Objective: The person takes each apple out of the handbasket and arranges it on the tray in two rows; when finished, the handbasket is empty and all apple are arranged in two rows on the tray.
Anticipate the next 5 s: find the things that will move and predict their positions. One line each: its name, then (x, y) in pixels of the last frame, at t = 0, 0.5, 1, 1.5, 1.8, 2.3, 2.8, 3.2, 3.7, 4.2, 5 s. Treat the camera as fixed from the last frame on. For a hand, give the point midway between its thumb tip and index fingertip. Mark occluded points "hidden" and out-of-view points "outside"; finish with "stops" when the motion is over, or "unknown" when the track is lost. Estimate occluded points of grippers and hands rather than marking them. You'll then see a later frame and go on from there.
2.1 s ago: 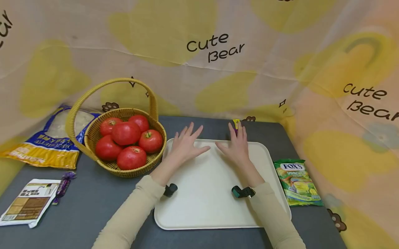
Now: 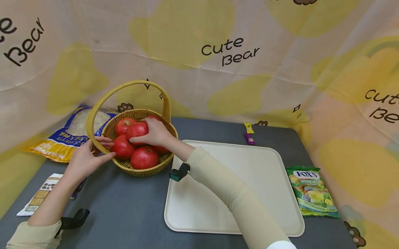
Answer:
red apple: (137, 132) (145, 131) (176, 132) (195, 145) (196, 147) (195, 150) stops
red apple: (162, 148) (162, 148) (162, 148) (162, 148) (162, 148) (162, 148) (162, 148) (162, 148) (162, 148) (160, 141) (167, 131)
right hand: (133, 131) (141, 130) (173, 131) (191, 145) (192, 148) (190, 151) (189, 147) (177, 137) (155, 137) (157, 141) (165, 132)

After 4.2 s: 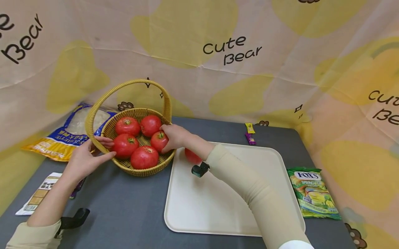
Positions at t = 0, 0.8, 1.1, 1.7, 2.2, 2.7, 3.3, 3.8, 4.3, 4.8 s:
red apple: (160, 141) (168, 131) (189, 133) (229, 146) (231, 153) stops
right hand: (158, 141) (166, 132) (186, 132) (224, 146) (227, 153) (226, 152) (219, 141) (180, 139) (144, 148) (141, 157)

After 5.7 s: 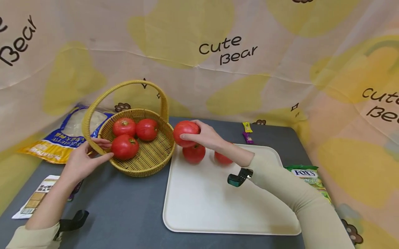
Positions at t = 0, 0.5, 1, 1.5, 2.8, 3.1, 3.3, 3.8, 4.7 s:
red apple: (186, 133) (234, 130) (258, 147) (257, 152) (256, 155) stops
right hand: (183, 130) (234, 127) (258, 144) (257, 150) (230, 133) (202, 131) (177, 129) (145, 127) (143, 131)

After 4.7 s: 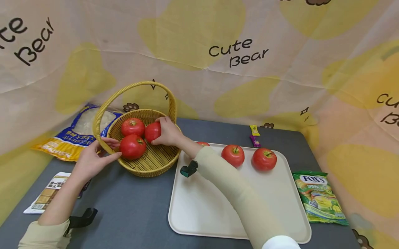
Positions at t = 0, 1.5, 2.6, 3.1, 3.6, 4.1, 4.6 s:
red apple: (154, 132) (201, 191) (196, 195) stops
right hand: (151, 131) (193, 192) (190, 197) (190, 195) (187, 182) (156, 145) (132, 142)

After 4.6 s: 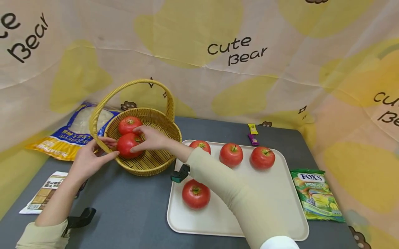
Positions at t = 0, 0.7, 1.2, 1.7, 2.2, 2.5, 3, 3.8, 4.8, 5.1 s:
red apple: (130, 145) (137, 143) (180, 149) (229, 176) (236, 192) stops
right hand: (129, 141) (133, 142) (175, 148) (223, 176) (230, 193) (229, 195) (228, 195) (216, 182) (130, 124) (126, 128)

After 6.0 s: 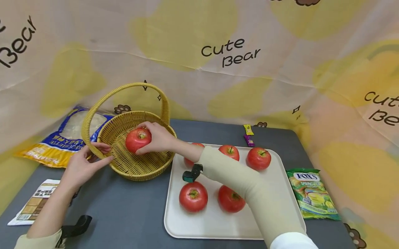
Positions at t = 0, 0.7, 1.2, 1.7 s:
red apple: (138, 140) (212, 152) (261, 180) (266, 191)
right hand: (134, 140) (210, 150) (259, 179) (264, 192)

